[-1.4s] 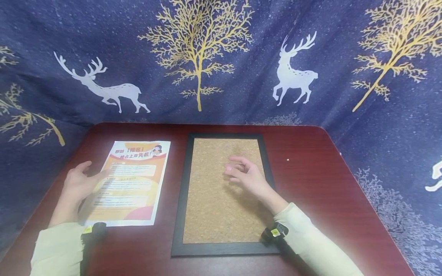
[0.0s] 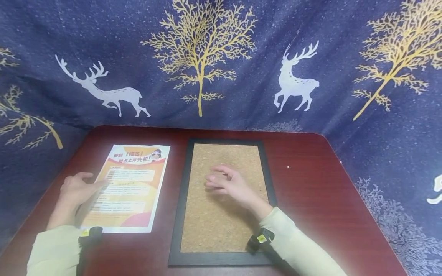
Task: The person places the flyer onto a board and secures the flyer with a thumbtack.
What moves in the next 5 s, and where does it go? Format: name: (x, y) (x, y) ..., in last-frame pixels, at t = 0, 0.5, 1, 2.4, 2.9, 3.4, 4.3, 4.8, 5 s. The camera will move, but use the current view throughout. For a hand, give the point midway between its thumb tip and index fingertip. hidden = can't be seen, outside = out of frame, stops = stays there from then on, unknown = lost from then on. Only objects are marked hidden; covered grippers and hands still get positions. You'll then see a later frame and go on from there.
left hand: (93, 178) (96, 181) (99, 182) (100, 182) (91, 180) (90, 181) (95, 174) (104, 175) (105, 175)
right hand: (209, 174) (199, 177) (186, 180) (167, 183) (168, 184) (167, 185) (168, 181) (164, 181) (164, 181)

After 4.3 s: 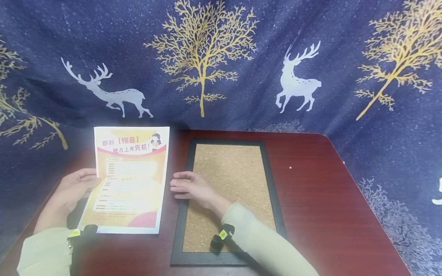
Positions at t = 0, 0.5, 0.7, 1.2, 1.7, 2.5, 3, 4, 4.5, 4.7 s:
colorful printed flyer: (131, 181) (136, 182) (138, 182) (144, 183) (153, 183) (168, 185) (178, 185) (197, 183) (206, 184) (209, 184)
left hand: (99, 174) (107, 175) (109, 175) (113, 178) (118, 180) (134, 181) (144, 182) (165, 178) (174, 178) (178, 178)
right hand: (170, 181) (166, 181) (166, 181) (172, 178) (183, 176) (198, 179) (208, 180) (226, 179) (235, 178) (238, 177)

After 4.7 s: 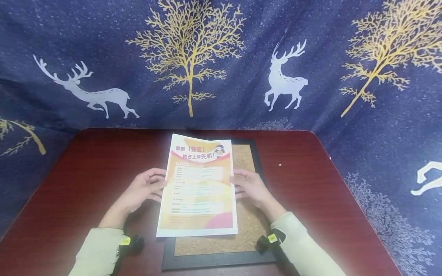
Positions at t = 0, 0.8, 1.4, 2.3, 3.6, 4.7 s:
colorful printed flyer: (200, 185) (212, 185) (219, 187) (223, 190) stops
left hand: (166, 180) (180, 180) (186, 182) (190, 184) (193, 182) (205, 193)
right hand: (229, 177) (241, 176) (248, 176) (250, 179) (282, 164) (280, 164)

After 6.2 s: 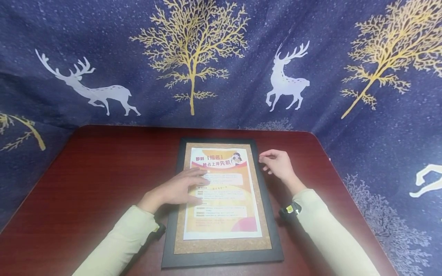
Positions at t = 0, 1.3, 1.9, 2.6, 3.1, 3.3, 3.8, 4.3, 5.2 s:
small thumbtack: (260, 159) (230, 155) (224, 152) (222, 149) stops
right hand: (260, 158) (230, 154) (225, 151) stops

